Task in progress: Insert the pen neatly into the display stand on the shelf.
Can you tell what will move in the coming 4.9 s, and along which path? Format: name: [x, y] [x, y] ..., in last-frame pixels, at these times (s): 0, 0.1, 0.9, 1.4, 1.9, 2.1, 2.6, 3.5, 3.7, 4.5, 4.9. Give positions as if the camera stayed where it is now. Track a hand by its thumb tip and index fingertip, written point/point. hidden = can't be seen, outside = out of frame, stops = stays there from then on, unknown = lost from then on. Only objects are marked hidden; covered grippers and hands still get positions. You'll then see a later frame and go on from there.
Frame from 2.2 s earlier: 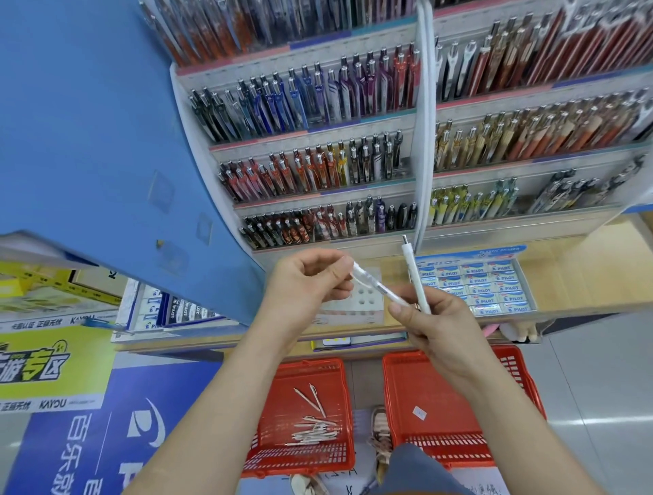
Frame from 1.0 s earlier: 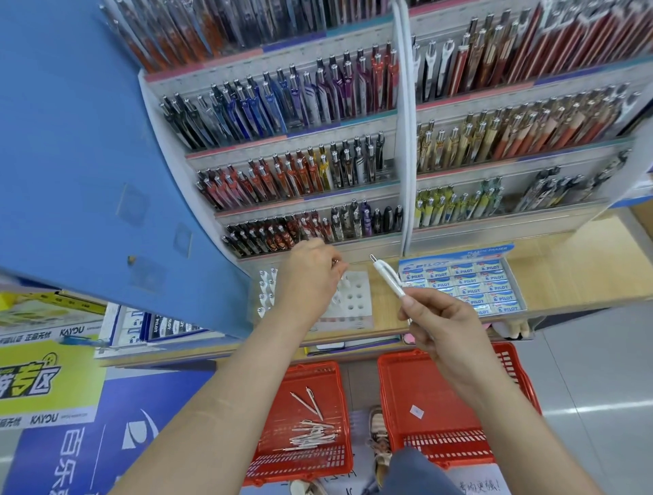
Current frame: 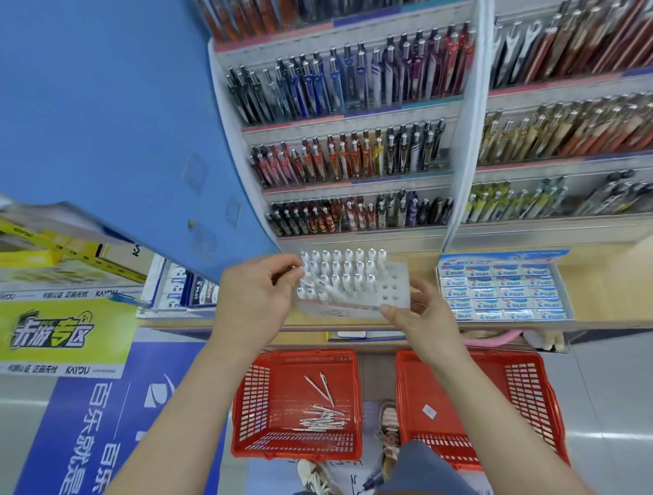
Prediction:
white retractable pen: hidden hidden hidden hidden hidden hidden hidden [283, 411] [252, 422] [125, 419] [210, 345]
white retractable pen: hidden hidden hidden hidden hidden hidden hidden [284, 391] [264, 394] [179, 384] [351, 313]
white retractable pen: hidden hidden hidden hidden hidden hidden hidden [297, 404] [275, 410] [205, 430] [378, 372]
white retractable pen: hidden hidden hidden hidden hidden hidden [325, 388] [290, 387] [267, 384] [195, 375] [381, 296]
left hand: [300, 267]/[306, 268] [310, 272]/[311, 275] [339, 281]/[335, 278] [260, 314]/[267, 320] [185, 457]/[193, 448] [236, 451]/[242, 448] [313, 407]/[316, 397] [287, 398]/[287, 412] [248, 405]/[261, 413] [88, 420]/[85, 413] [176, 336]/[165, 338]
right hand: [380, 307]/[401, 279] [378, 310]/[402, 280] [375, 306]/[402, 287] [344, 313]/[338, 310] [276, 424]/[270, 420] [295, 418]/[291, 411] [319, 394]/[327, 377] [283, 394]/[284, 400] [262, 399]/[261, 409] [159, 426]/[186, 422] [352, 312]/[341, 317]

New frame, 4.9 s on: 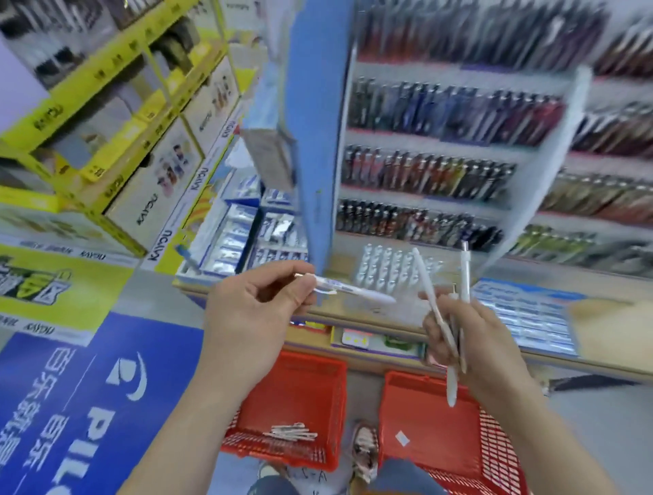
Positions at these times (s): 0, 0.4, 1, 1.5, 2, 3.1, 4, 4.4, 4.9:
white retractable pen: [347, 289] [413, 273] [407, 281] [404, 288] hidden hidden hidden hidden hidden
white retractable pen: [433, 299] [472, 292] [458, 295] [467, 295] [486, 279] [420, 279] hidden hidden hidden
white retractable pen: [452, 352] [491, 345] [474, 341] [480, 336] [493, 320] [489, 308] [469, 286] [450, 264] [432, 280]
white retractable pen: [465, 289] [499, 293] [483, 299] [500, 299] [515, 284] [500, 296] [485, 298] [492, 281] [485, 294]
left hand: [310, 277]/[317, 273] [405, 257]/[405, 255] [412, 274]/[408, 272] [413, 282]/[408, 278] [456, 296]/[467, 293] [423, 275]/[413, 277] [464, 255]/[458, 252] [423, 233]/[435, 230] [436, 276]/[428, 274]
right hand: [436, 297]/[419, 302] [473, 299]/[471, 299] [460, 301]/[460, 303] [465, 297]/[462, 300] [472, 283]/[472, 284] [485, 291]/[471, 284] [465, 301]/[452, 296] [491, 284]/[467, 286] [483, 297]/[472, 293]

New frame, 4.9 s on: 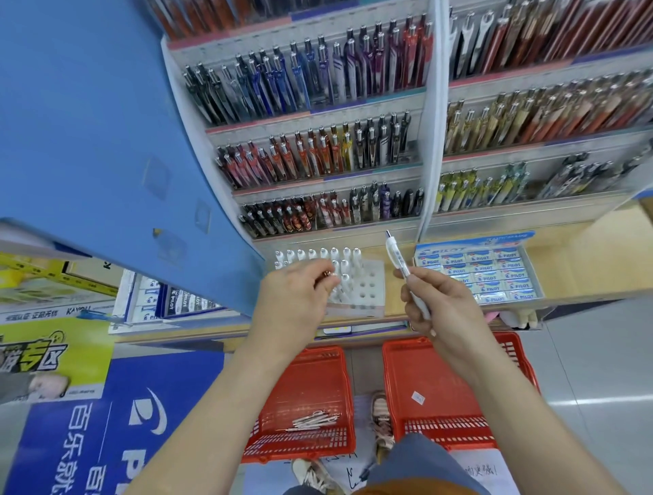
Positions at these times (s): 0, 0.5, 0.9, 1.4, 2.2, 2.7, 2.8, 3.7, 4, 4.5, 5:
white retractable pen: [406, 274] [405, 275] [399, 282] [379, 274] [347, 272] [354, 260] [353, 260] hidden hidden hidden hidden
left hand: [339, 275]/[334, 273] [349, 280]/[346, 281] [351, 288]/[347, 285] [354, 254]/[351, 233] [351, 252]/[347, 256] [361, 251]/[355, 252] [360, 252]/[353, 250] [156, 460]/[167, 449] [218, 461]/[225, 454] [298, 423]/[302, 411] [293, 410]/[296, 395]
right hand: [406, 278]/[393, 276] [406, 282]/[391, 277] [400, 289]/[387, 284] [397, 291]/[385, 287] [373, 299]/[382, 284] [372, 297]/[380, 295] [373, 297]/[381, 296] [278, 405]/[269, 410] [281, 421]/[276, 420] [321, 421]/[310, 409] [321, 401]/[326, 394]

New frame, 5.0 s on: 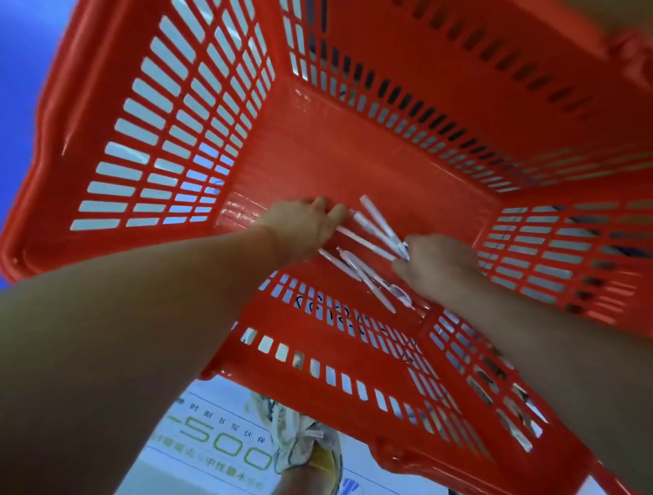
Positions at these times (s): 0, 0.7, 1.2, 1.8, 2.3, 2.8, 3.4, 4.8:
white retractable pen: hidden hidden [316, 116] [319, 78] hidden hidden hidden hidden
white retractable pen: hidden [369, 189] [346, 219] [518, 69] hidden hidden hidden hidden
left hand: [317, 233]/[342, 205] [316, 213]/[322, 201] [300, 152]/[302, 166] [366, 146]/[402, 176] unknown
right hand: [396, 257]/[408, 250] [360, 230]/[379, 204] [375, 241]/[375, 231] [445, 199]/[418, 233] unknown

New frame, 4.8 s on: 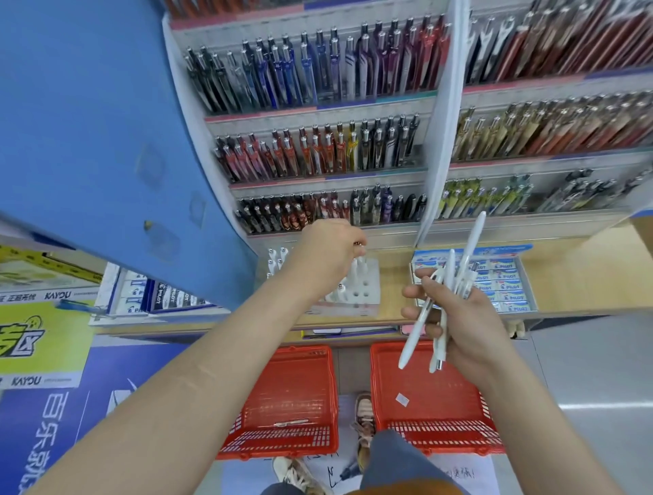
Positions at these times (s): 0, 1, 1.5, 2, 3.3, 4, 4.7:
white retractable pen: [420, 322] [380, 260] [359, 261] [367, 262] hidden hidden hidden
white retractable pen: [446, 301] [427, 284] [439, 295] [436, 291] [394, 268] [353, 281] hidden
white retractable pen: [468, 253] [434, 252] [446, 254] [439, 251] [472, 229] [443, 250] [441, 249]
white retractable pen: [454, 311] [454, 309] [454, 310] [454, 312] [467, 303] [465, 315] [455, 308]
left hand: [366, 242]/[364, 240] [367, 232]/[366, 231] [366, 232]/[364, 235] [378, 254]/[371, 253] [351, 271]/[354, 257] [352, 268]/[346, 273] [383, 265]/[382, 264]
right hand: [423, 280]/[414, 273] [406, 281]/[400, 292] [431, 279]/[417, 272] [431, 276]/[414, 273] [439, 260]/[436, 263] [438, 267]/[417, 265] [440, 259]/[410, 271]

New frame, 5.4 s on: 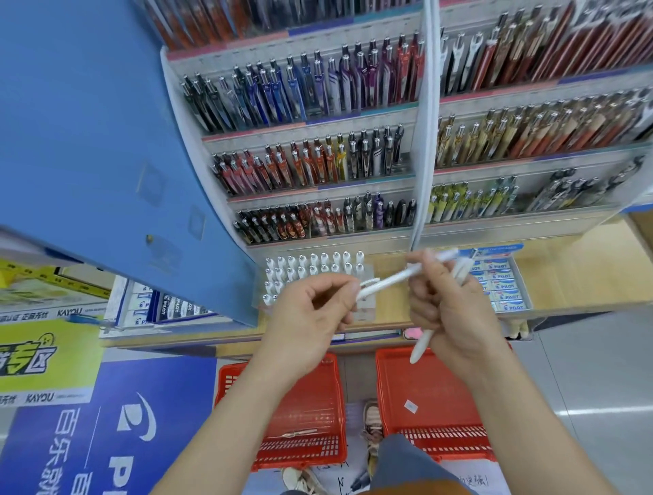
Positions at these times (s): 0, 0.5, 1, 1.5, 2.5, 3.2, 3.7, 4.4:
white retractable pen: [406, 274] [352, 268] [357, 280] [360, 272] hidden hidden hidden hidden
white retractable pen: [442, 309] [435, 316] [441, 308] [436, 299] [388, 294] [346, 288] [348, 293] hidden
left hand: [355, 287]/[365, 285] [319, 256]/[326, 244] [362, 266]/[365, 259] [368, 270]/[370, 266] [354, 269]/[362, 264] [346, 286]/[346, 285] [361, 284]/[356, 281] [140, 436]/[154, 422]
right hand: [422, 255]/[409, 266] [408, 276]/[411, 274] [438, 270]/[413, 267] [427, 279]/[410, 281] [398, 287]/[386, 290] [374, 302]/[372, 301] [373, 301]/[372, 303] [294, 377]/[295, 387]

